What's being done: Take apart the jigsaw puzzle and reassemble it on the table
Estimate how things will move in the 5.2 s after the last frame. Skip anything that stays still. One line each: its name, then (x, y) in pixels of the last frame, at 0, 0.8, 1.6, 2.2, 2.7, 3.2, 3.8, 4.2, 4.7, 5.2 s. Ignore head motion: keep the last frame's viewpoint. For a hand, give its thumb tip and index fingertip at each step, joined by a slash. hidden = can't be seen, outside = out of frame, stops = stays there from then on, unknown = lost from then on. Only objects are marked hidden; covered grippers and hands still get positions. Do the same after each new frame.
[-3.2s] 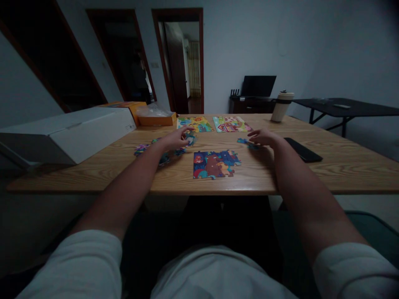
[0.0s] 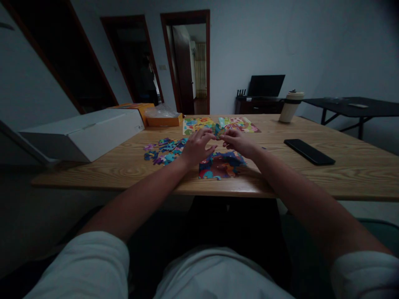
teal and green jigsaw piece: (218, 130) (243, 140) (233, 138) (221, 133) (223, 136) (221, 136) (222, 132) (223, 136) (247, 139) (259, 170)
white and light blue jigsaw piece: hidden (194, 144) (202, 134) (213, 136) (216, 138) (213, 138) (211, 134) (213, 137) (235, 147) (247, 172)
left hand: (215, 146)/(215, 141) (193, 150)/(196, 141) (203, 140)/(203, 129) (217, 142)/(217, 134) (216, 144)/(220, 139) (217, 139)/(212, 140) (211, 135)/(206, 138) (215, 139)/(209, 141) (232, 152)/(231, 145) (230, 175)/(232, 165)
right hand: (219, 137)/(223, 139) (244, 142)/(246, 138) (237, 140)/(236, 136) (220, 142)/(223, 136) (222, 138)/(223, 139) (217, 141)/(222, 142) (222, 137)/(228, 134) (222, 138)/(224, 132) (238, 146)/(241, 141) (254, 171)/(252, 168)

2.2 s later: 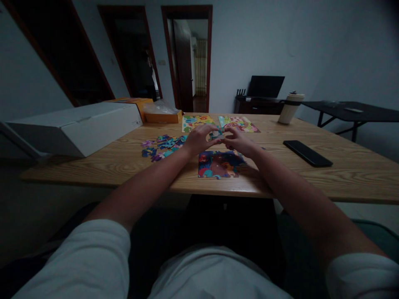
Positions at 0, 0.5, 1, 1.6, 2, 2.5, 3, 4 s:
partly assembled dark blue bear puzzle: (220, 164) (220, 164) (220, 164) (220, 164) (220, 164) (220, 164) (224, 161) (219, 152)
teal and green jigsaw piece: (221, 131) (223, 134) (221, 135) (222, 130) (223, 135) (247, 139) (258, 170) (260, 172)
white and light blue jigsaw piece: (213, 135) (215, 137) (213, 136) (211, 133) (213, 135) (235, 146) (246, 171) (248, 173)
left hand: (217, 140)/(218, 132) (216, 143)/(220, 138) (217, 137)/(212, 138) (211, 134)/(206, 136) (215, 137)/(209, 140) (232, 151)/(231, 144) (230, 174)/(231, 164) (228, 167)/(232, 164)
right hand: (220, 141)/(223, 135) (223, 137)/(223, 137) (218, 139)/(222, 141) (223, 135)/(228, 133) (222, 137)/(224, 131) (239, 146)/(241, 140) (254, 170)/(251, 168) (261, 177)/(253, 170)

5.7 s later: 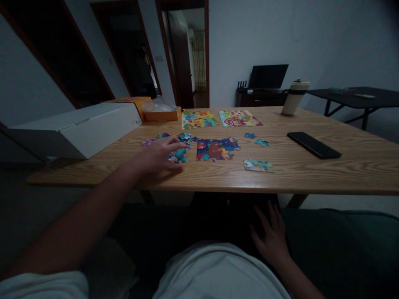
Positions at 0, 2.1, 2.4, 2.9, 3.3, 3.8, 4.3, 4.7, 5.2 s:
purple and white jigsaw piece: hidden hidden (185, 134) (181, 133) (190, 132) (239, 161) (236, 165) stops
right hand: (254, 226)/(254, 209) (254, 171)/(249, 166) (254, 171)/(249, 165) (253, 170)/(248, 166) (253, 171)/(248, 166) (251, 171)/(247, 167) (253, 170)/(247, 166) (263, 158)/(255, 157) (263, 158)/(256, 157)

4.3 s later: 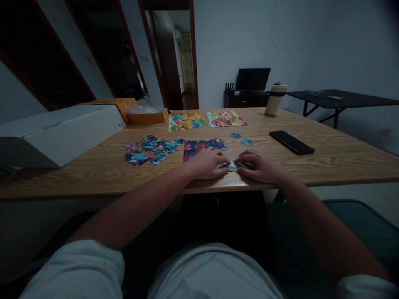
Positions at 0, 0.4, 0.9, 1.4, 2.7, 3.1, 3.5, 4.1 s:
turquoise jigsaw piece: hidden hidden hidden hidden (177, 141) (217, 145) (230, 149) (235, 154)
left hand: (229, 171)/(229, 166) (227, 171)/(227, 166) (228, 170)/(227, 166) (228, 170)/(227, 166) (174, 145)/(176, 140) (217, 141)/(224, 132) (231, 144)/(232, 137) (227, 157)/(231, 157)
right hand: (239, 169)/(234, 165) (248, 157)/(241, 157) (248, 158)/(242, 156) (244, 164)/(239, 162) (239, 167)/(235, 158) (235, 143)/(232, 140) (232, 146)/(228, 144) (238, 152)/(238, 153)

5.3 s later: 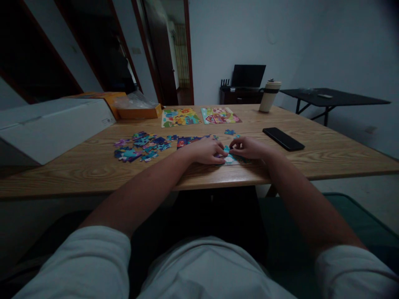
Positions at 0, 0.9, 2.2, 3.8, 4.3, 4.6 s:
teal and green jigsaw piece: (244, 159) hidden (250, 154) hidden hidden (248, 152)
left hand: (225, 161)/(226, 158) (206, 157)/(203, 158) (206, 157)/(201, 157) (207, 155)/(207, 154) (202, 154)/(201, 153) (201, 151)/(203, 146)
right hand: (231, 152)/(230, 151) (229, 163)/(225, 150) (234, 146)/(232, 139) (230, 160)/(225, 151) (231, 153)/(228, 143) (248, 132)/(245, 126)

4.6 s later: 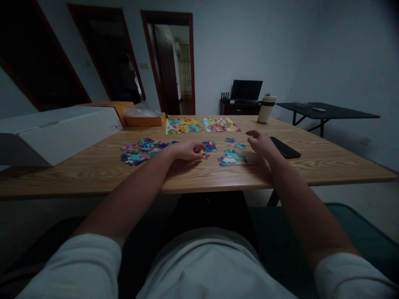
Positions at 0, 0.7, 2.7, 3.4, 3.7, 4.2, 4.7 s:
blue jigsaw piece: hidden hidden (148, 160) (177, 177) (181, 172) (194, 172) (210, 162)
left hand: (203, 157)/(205, 152) (178, 140)/(179, 137) (157, 165)/(154, 165) (181, 184)/(185, 181) (183, 179)/(189, 166) (199, 177)/(202, 174) (214, 171)/(217, 157)
right hand: (248, 140)/(245, 135) (234, 148)/(236, 139) (235, 158)/(229, 156) (234, 158)/(229, 155) (234, 158)/(229, 155) (232, 158)/(228, 156) (235, 155)/(229, 156)

